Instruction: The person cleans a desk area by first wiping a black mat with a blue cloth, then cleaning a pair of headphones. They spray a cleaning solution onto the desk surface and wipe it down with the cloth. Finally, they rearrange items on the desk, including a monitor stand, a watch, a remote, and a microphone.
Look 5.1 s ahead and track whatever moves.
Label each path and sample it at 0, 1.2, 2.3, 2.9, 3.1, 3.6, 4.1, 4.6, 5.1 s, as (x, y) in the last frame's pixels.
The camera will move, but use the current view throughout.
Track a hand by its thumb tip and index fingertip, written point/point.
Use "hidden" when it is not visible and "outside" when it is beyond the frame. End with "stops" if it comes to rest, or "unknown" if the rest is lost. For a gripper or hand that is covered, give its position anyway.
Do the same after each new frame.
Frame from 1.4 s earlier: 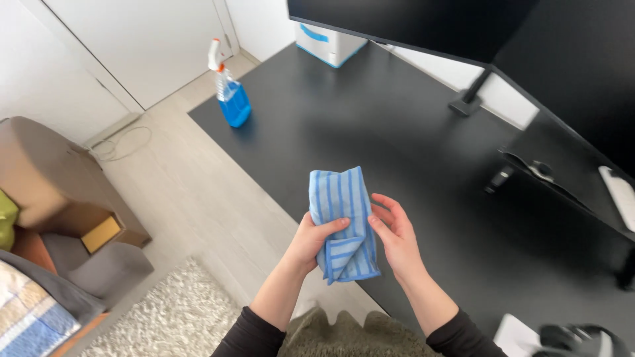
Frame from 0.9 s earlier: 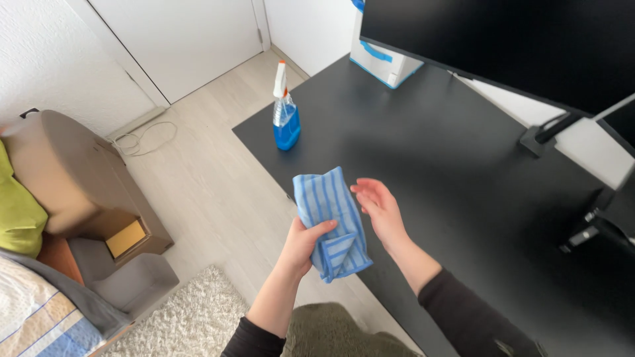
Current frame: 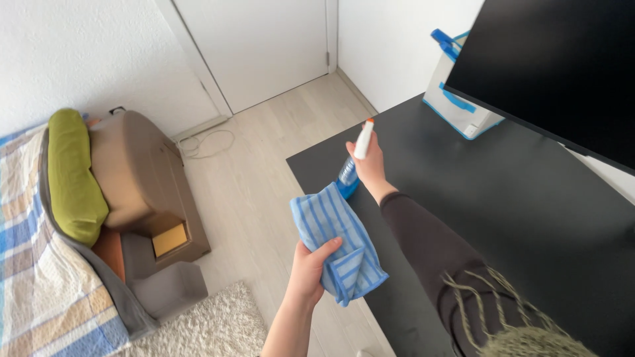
blue striped cloth: (337, 243) outside outside outside outside hidden hidden outside outside
spray bottle of blue cleaner: (353, 167) outside outside outside outside outside outside outside outside
left hand: (339, 238)/(335, 227) outside unknown

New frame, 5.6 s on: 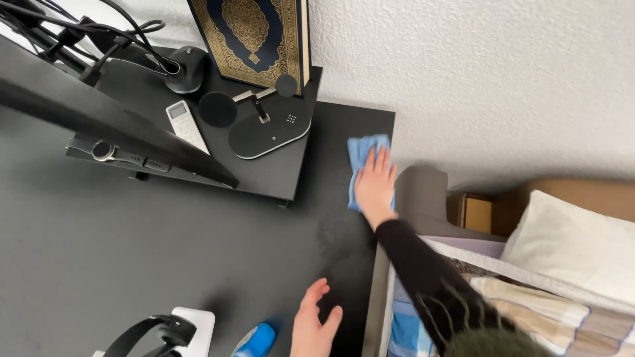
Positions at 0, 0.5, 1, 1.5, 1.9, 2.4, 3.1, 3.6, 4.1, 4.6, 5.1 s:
blue striped cloth: (368, 172) (339, 246) (353, 154) (326, 208) (354, 238) (366, 128) (333, 297) (355, 188) (355, 348) (359, 222) outside
left hand: (337, 309)/(324, 280) (342, 309)/(334, 281) (336, 308)/(332, 282) (329, 330)/(327, 299) (336, 338)/(332, 311) (333, 327)/(328, 305) (332, 331)/(327, 302) (329, 356)/(326, 326) outside/(317, 338) outside outside
right hand: (361, 171)/(374, 147) (338, 259)/(320, 239) (342, 155)/(342, 131) (321, 209)/(300, 199) (356, 244)/(338, 224) (356, 129)/(358, 105) (327, 312)/(308, 296) (349, 190)/(333, 172) (355, 351)/(325, 349) (360, 226)/(344, 205) outside

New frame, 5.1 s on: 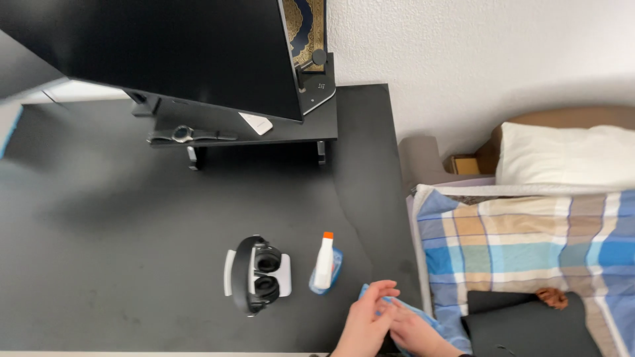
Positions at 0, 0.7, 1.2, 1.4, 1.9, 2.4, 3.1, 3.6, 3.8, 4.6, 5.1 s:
blue striped cloth: (399, 313) (379, 179) (375, 113) (376, 109) (350, 133) (371, 224) (388, 297) (386, 294) (388, 294) stops
black headphones on white stand: (257, 275) (257, 275) (257, 275) (257, 275) (257, 275) (257, 275) (257, 275) (257, 275) (262, 268) outside (448, 283)
left hand: (391, 311)/(395, 285) (410, 236)/(411, 227) (384, 208)/(385, 199) (382, 219)/(380, 209) (383, 219)/(382, 211) (386, 229)/(385, 217) (371, 317)/(382, 316) (265, 276)/(230, 255) (262, 265)/(224, 242) outside/(385, 347) (440, 281)/(453, 254)
right hand: (384, 328)/(372, 316) (374, 175)/(377, 153) (373, 105)/(374, 89) (370, 98)/(369, 87) (343, 133)/(327, 126) (366, 230)/(349, 220) (371, 309)/(359, 292) (359, 298)/(358, 281) (361, 302)/(359, 286) outside/(384, 315) (450, 286)/(456, 242)

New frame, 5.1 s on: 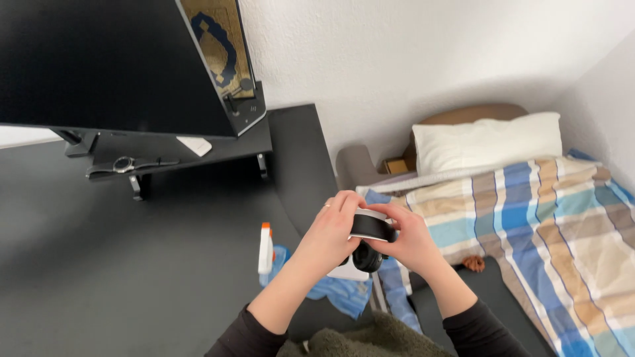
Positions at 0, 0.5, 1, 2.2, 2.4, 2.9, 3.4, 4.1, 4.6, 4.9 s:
black headphones on white stand: (367, 241) (340, 135) (297, 104) stops
left hand: (357, 237)/(361, 212) (341, 188)/(339, 172) (318, 186)/(314, 173) (302, 241)/(301, 227) (258, 288)/(256, 272) (229, 349)/(226, 332) outside/(211, 345) (128, 327)/(126, 313) (63, 238)/(62, 232) (91, 184)/(91, 180)
right hand: (367, 241)/(366, 206) (346, 128)/(343, 108) (302, 95)/(298, 79) (347, 272)/(341, 246) (333, 296)/(330, 268) (327, 312)/(326, 280) (329, 290)/(331, 260) (226, 300)/(225, 289) (195, 234)/(209, 227) (206, 196)/(222, 191)

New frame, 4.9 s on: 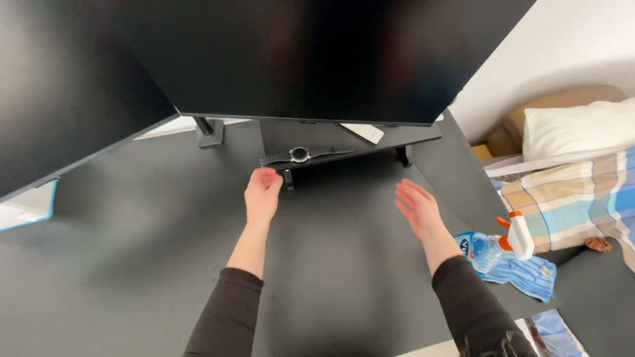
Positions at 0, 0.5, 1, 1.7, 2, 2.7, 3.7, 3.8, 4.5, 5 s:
black monitor riser shelf: (347, 138) (345, 139) (346, 143) (341, 149) (336, 144) (345, 138) stops
left hand: (280, 177)/(273, 173) (271, 149)/(258, 156) (272, 150)/(267, 154) (265, 159)/(253, 164) (253, 160)/(247, 162) (243, 162)/(244, 179) (279, 203)/(279, 219) (279, 205)/(280, 220) (291, 188)/(293, 197) (295, 165)/(297, 172)
right hand: (403, 187)/(405, 182) (408, 147)/(406, 158) (410, 143)/(419, 142) (404, 150)/(411, 148) (395, 152)/(404, 154) (383, 204)/(383, 198) (423, 250)/(406, 236) (422, 248)/(406, 234) (381, 194)/(382, 187) (383, 155)/(388, 157)

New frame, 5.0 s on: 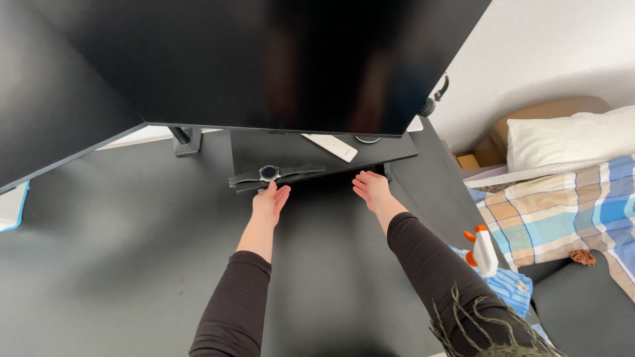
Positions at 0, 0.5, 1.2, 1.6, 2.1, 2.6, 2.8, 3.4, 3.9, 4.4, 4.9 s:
wristwatch with black strap: (269, 174) (269, 174) (269, 174) (268, 171) (275, 222) (281, 302) (280, 305) (279, 311) stops
white remote control: (331, 146) (331, 146) (331, 146) (327, 146) (320, 194) (323, 279) (324, 283) (328, 288) stops
left hand: (271, 182)/(275, 188) (273, 184)/(279, 188) (277, 174)/(272, 180) (271, 183)/(263, 160) (288, 226)/(268, 223) (291, 302)/(275, 298) (290, 309)/(268, 301) (313, 291)/(291, 275) (387, 208)/(373, 190) (378, 208)/(363, 197) (370, 211)/(355, 200)
right hand: (361, 172)/(368, 174) (362, 169)/(370, 171) (344, 160)/(355, 152) (329, 153)/(340, 145) (324, 217)/(337, 202) (328, 301)/(338, 284) (331, 306)/(341, 287) (339, 294)/(354, 261) (439, 164)/(443, 154) (396, 102)/(392, 86) (375, 98)/(369, 102)

